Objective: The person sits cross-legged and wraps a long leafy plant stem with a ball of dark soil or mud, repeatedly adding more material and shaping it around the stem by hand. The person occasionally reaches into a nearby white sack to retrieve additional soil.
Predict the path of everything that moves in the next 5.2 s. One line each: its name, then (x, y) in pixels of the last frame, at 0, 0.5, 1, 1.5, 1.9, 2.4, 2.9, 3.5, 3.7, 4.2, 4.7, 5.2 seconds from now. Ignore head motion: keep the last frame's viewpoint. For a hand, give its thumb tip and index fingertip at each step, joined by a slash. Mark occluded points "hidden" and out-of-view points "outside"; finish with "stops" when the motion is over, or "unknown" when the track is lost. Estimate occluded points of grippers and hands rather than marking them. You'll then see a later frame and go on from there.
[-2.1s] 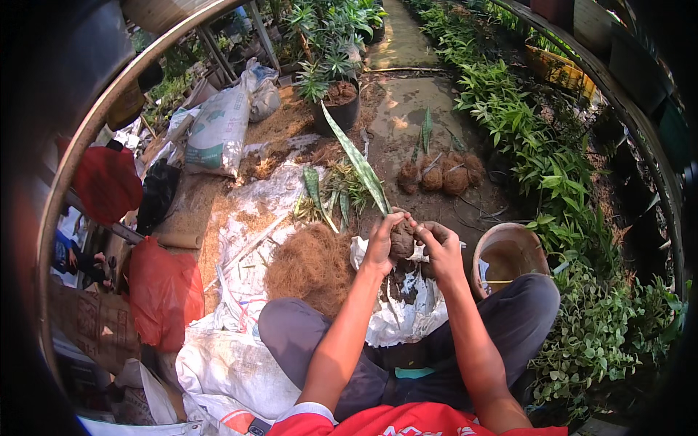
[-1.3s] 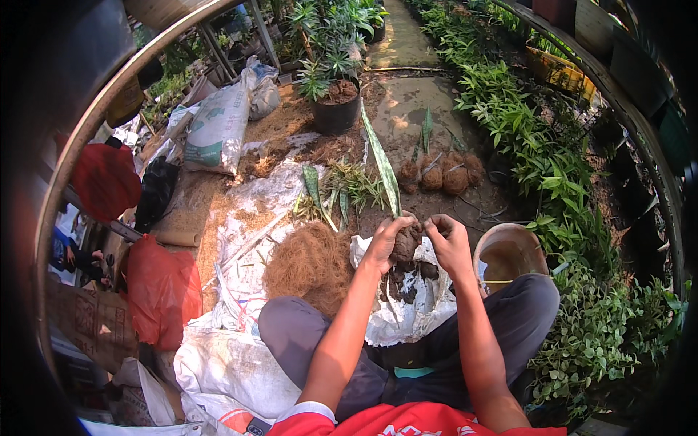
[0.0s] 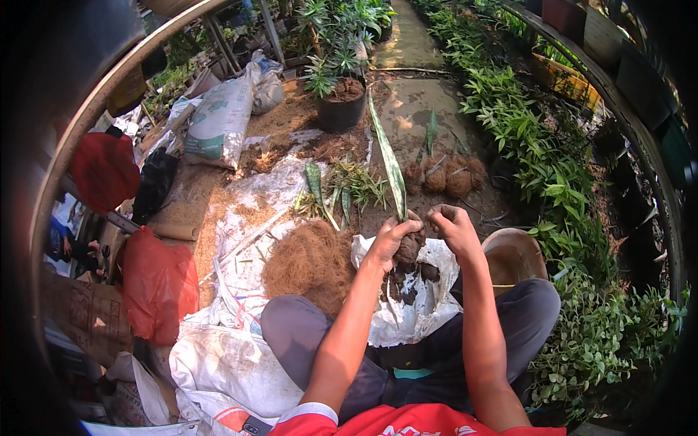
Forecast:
left hand: (418, 222)/(417, 221) (407, 217)/(407, 215) (400, 216)/(405, 220) (401, 217)/(408, 223) (399, 217)/(404, 216) (400, 218)/(405, 218) (408, 221)/(411, 221) (412, 225)/(412, 222) (411, 225)/(412, 222) (404, 219)/(404, 219) (405, 221)/(407, 220) (408, 224)/(406, 220)
right hand: (431, 214)/(427, 223) (447, 173)/(446, 183) (423, 225)/(411, 208) (415, 217)/(412, 221) (421, 210)/(421, 210) (417, 222)/(415, 217) (418, 216)/(415, 220) (419, 213)/(418, 214) (426, 209)/(425, 210) (444, 174)/(444, 179) (419, 216)/(414, 210) (420, 211)/(417, 214)

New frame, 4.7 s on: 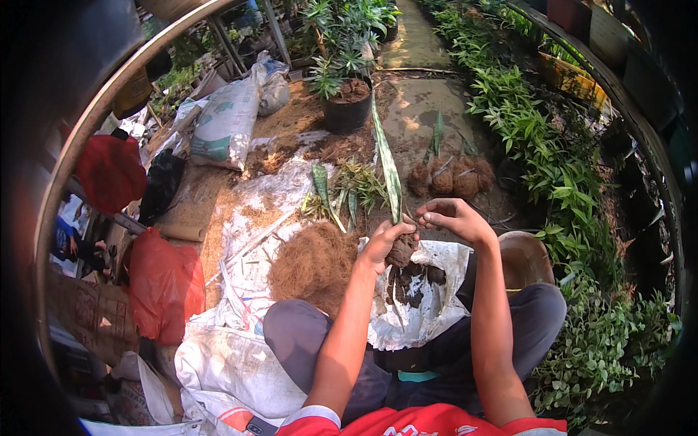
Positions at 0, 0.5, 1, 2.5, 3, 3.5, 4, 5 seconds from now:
long-leaf plant with soil ball: (400, 246) (402, 247) (401, 247) (402, 249) (402, 237) (400, 234) (397, 233) (414, 234)
left hand: (411, 225)/(413, 224) (413, 228)/(412, 224) (412, 228)/(411, 226) (414, 230)/(413, 228) (405, 216)/(409, 216) (396, 210)/(400, 211) (394, 211)/(394, 213) (416, 215)/(409, 201)
right hand: (425, 220)/(420, 214) (425, 215)/(423, 218) (442, 199)/(437, 197) (445, 192)/(445, 197) (420, 203)/(412, 202) (421, 214)/(415, 211) (407, 222)/(404, 220) (425, 211)/(406, 208)

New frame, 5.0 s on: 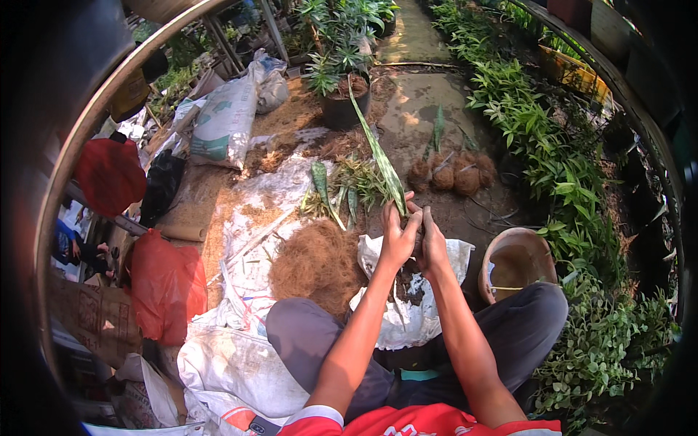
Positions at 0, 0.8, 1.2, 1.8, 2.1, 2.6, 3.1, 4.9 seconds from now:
left hand: (416, 214)/(408, 198) (409, 216)/(394, 191) (411, 219)/(386, 188) (424, 220)/(394, 185) (388, 207)/(409, 197) (410, 216)/(412, 220) (408, 215)/(420, 210) (416, 233)/(416, 218)
right hand: (424, 209)/(405, 206) (418, 212)/(408, 198) (423, 214)/(412, 193) (432, 209)/(405, 205) (430, 210)/(409, 203) (427, 221)/(428, 192) (440, 201)/(426, 202) (423, 225)/(422, 227)

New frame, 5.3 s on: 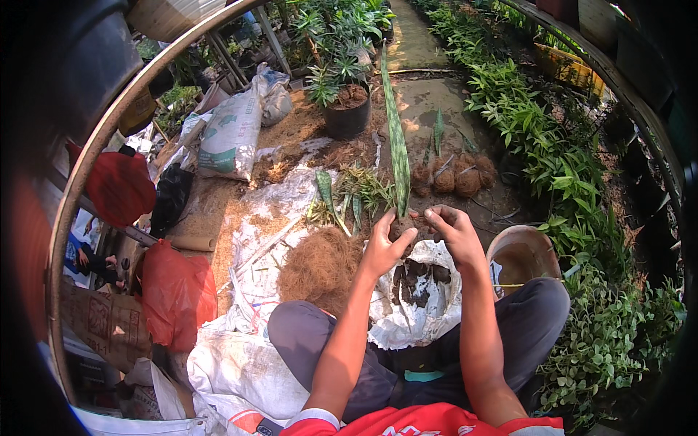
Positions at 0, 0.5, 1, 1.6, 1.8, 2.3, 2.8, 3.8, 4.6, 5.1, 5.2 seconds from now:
long-leaf plant with soil ball: (401, 232) (402, 229) (404, 228) (404, 228) (405, 226) (400, 229) (405, 229) (417, 242) (418, 234) (418, 240) (419, 240)
left hand: (414, 230)/(413, 214) (413, 223)/(411, 211) (414, 223)/(399, 209) (415, 225)/(403, 209) (416, 224)/(401, 207) (410, 217)/(408, 206) (401, 208)/(410, 205) (423, 238)/(427, 230) (406, 212)/(414, 209) (421, 226)/(424, 227) (424, 227)/(425, 226)
right hand: (427, 213)/(423, 217) (460, 165)/(473, 158) (415, 221)/(418, 217) (414, 219)/(415, 217) (419, 211)/(414, 214) (431, 192)/(426, 198) (445, 182)/(450, 172) (422, 228)/(408, 226) (428, 218)/(416, 210) (438, 226)/(439, 202) (441, 224)/(441, 200)

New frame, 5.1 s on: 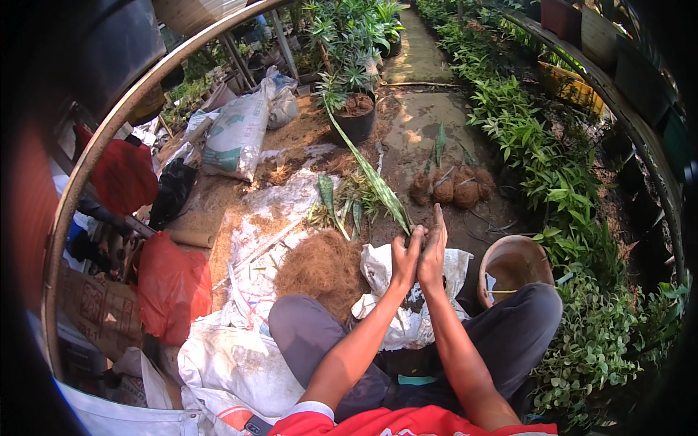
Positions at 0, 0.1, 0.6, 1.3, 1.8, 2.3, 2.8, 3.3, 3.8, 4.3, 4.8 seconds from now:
long-leaf plant with soil ball: (418, 243) (418, 243) (420, 244) (404, 235) (412, 243) (411, 242) (411, 238) (415, 237) (416, 241) (429, 246) (423, 248)
left hand: (420, 230)/(423, 232) (424, 231)/(424, 231) (417, 223)/(423, 228) (378, 209)/(408, 219) (398, 212)/(411, 237) (394, 211)/(417, 230) (387, 210)/(414, 212) (401, 215)/(412, 215) (405, 214)/(411, 218) (435, 241)/(426, 218) (425, 244)/(430, 235)
right hand: (437, 229)/(438, 207) (440, 228)/(441, 206) (459, 220)/(442, 203) (424, 224)/(423, 217) (424, 236)/(421, 226) (430, 225)/(428, 227) (430, 221)/(418, 215) (421, 233)/(420, 220) (435, 221)/(416, 217) (441, 223)/(420, 223) (433, 229)/(411, 227)

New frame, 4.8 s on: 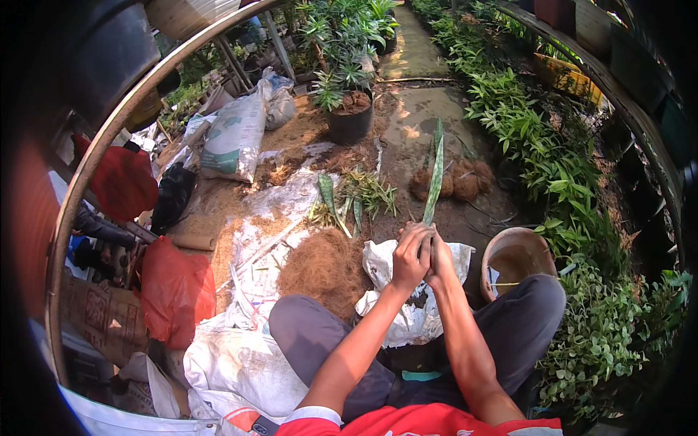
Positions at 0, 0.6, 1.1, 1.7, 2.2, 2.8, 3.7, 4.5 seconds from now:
long-leaf plant with soil ball: (424, 243) (430, 239) (419, 247) (428, 252) (425, 244) (431, 254) (389, 232) (361, 228)
left hand: (426, 239)/(431, 229) (427, 237)/(421, 210) (427, 228)/(429, 233) (432, 229)/(437, 228) (418, 220)/(423, 230) (434, 234)/(439, 238) (359, 208)/(389, 211) (332, 204)/(360, 205)
right hand: (434, 224)/(412, 223) (438, 221)/(418, 222) (440, 229)/(440, 213) (457, 217)/(443, 214) (445, 216)/(434, 213) (460, 227)/(452, 222) (436, 229)/(427, 231) (409, 290)/(411, 277)

